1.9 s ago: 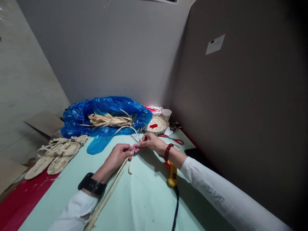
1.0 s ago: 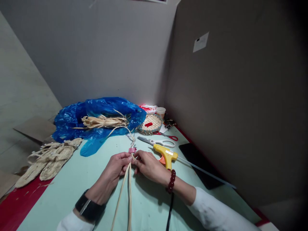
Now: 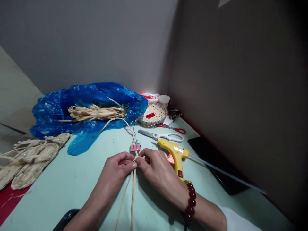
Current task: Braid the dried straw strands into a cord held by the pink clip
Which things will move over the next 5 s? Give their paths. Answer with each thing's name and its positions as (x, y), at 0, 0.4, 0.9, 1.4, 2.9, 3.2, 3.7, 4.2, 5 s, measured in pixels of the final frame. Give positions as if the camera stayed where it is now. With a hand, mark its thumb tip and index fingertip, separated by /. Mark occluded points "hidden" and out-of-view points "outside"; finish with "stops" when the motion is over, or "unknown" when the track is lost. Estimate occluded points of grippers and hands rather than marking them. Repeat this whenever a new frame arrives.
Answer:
left hand: (140, 164)/(137, 162) (139, 162)/(135, 163) (139, 161)/(135, 167) (135, 169)/(141, 167) (139, 157)/(134, 167) (140, 161)/(136, 167) (136, 163)/(134, 174) (141, 176)/(146, 177) (145, 162)/(138, 166)
right hand: (139, 158)/(139, 165) (139, 157)/(138, 165) (140, 160)/(139, 167) (138, 159)/(136, 166) (141, 182)/(133, 175) (140, 155)/(141, 162) (140, 160)/(137, 168) (142, 164)/(143, 175) (143, 165)/(136, 174)

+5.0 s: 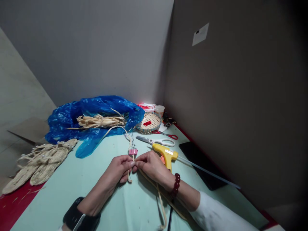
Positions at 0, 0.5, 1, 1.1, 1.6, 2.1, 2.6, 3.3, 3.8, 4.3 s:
left hand: (140, 161)/(134, 165) (137, 162)/(130, 170) (137, 163)/(131, 168) (137, 163)/(131, 168) (132, 165)/(129, 172) (138, 172)/(140, 181) (138, 163)/(135, 166) unknown
right hand: (139, 165)/(133, 172) (138, 175)/(135, 177) (135, 165)/(134, 165) (137, 162)/(135, 166) (136, 163)/(135, 168) (136, 164)/(133, 168) (135, 166)/(133, 167) (139, 168)/(139, 173) (136, 170)/(137, 174) (142, 170)/(138, 175)

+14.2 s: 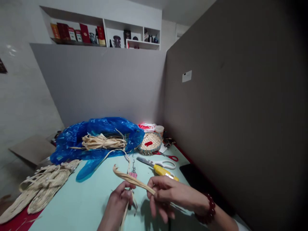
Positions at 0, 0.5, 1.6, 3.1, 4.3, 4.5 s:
braided straw cord: (130, 192) (131, 194) (130, 201) (130, 207) (130, 207) (130, 210)
dried straw strand: (148, 189) (148, 193) (146, 209) (148, 217) (148, 221) (147, 221)
left hand: (133, 189)/(132, 187) (137, 187)/(133, 196) (137, 189)/(133, 199) (139, 192)/(136, 199) (140, 195)/(138, 198) (140, 197)/(137, 200)
right hand: (151, 198)/(151, 198) (149, 195)/(155, 210) (142, 190)/(141, 193) (141, 192)/(141, 185) (140, 196)/(141, 189) (139, 199)/(141, 189)

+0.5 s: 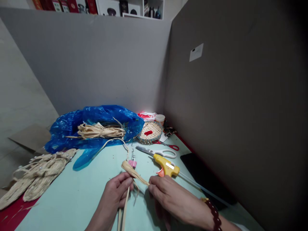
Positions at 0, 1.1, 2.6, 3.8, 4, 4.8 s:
braided straw cord: (129, 184) (129, 191) (129, 196) (128, 197) (129, 199) (128, 194)
dried straw strand: (147, 184) (146, 198) (148, 206) (148, 210) (147, 210) (141, 211)
left hand: (136, 177)/(132, 185) (136, 178)/(132, 188) (138, 181)/(135, 189) (139, 185)/(137, 187) (139, 186)/(136, 189) (139, 187)/(136, 191)
right hand: (148, 185)/(155, 200) (141, 180)/(140, 182) (141, 181)/(141, 175) (139, 186)/(140, 178) (138, 189)/(140, 179) (203, 139)/(197, 135)

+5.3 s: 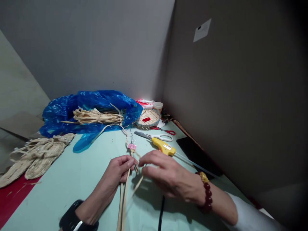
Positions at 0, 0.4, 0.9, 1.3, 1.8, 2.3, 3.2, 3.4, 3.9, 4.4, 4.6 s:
braided straw cord: (130, 164) (128, 161) (132, 158) stops
dried straw strand: (140, 180) (150, 145) (145, 154) (145, 155) (142, 153) (141, 154) (139, 161) stops
left hand: (138, 160)/(135, 166) (134, 159)/(128, 155) (137, 158)/(134, 159) (137, 155)/(134, 160) (138, 156)/(136, 161) (140, 159)/(135, 165) (137, 156)/(133, 163) stops
right hand: (150, 174)/(144, 178) (149, 148)/(153, 154) (142, 163)/(141, 165) (144, 161)/(149, 167) (142, 157)/(149, 164) (142, 158)/(150, 164) (143, 168)/(147, 178) (146, 168)/(147, 173) (151, 173)/(146, 170) (150, 167)/(147, 169) (150, 170)/(148, 173)

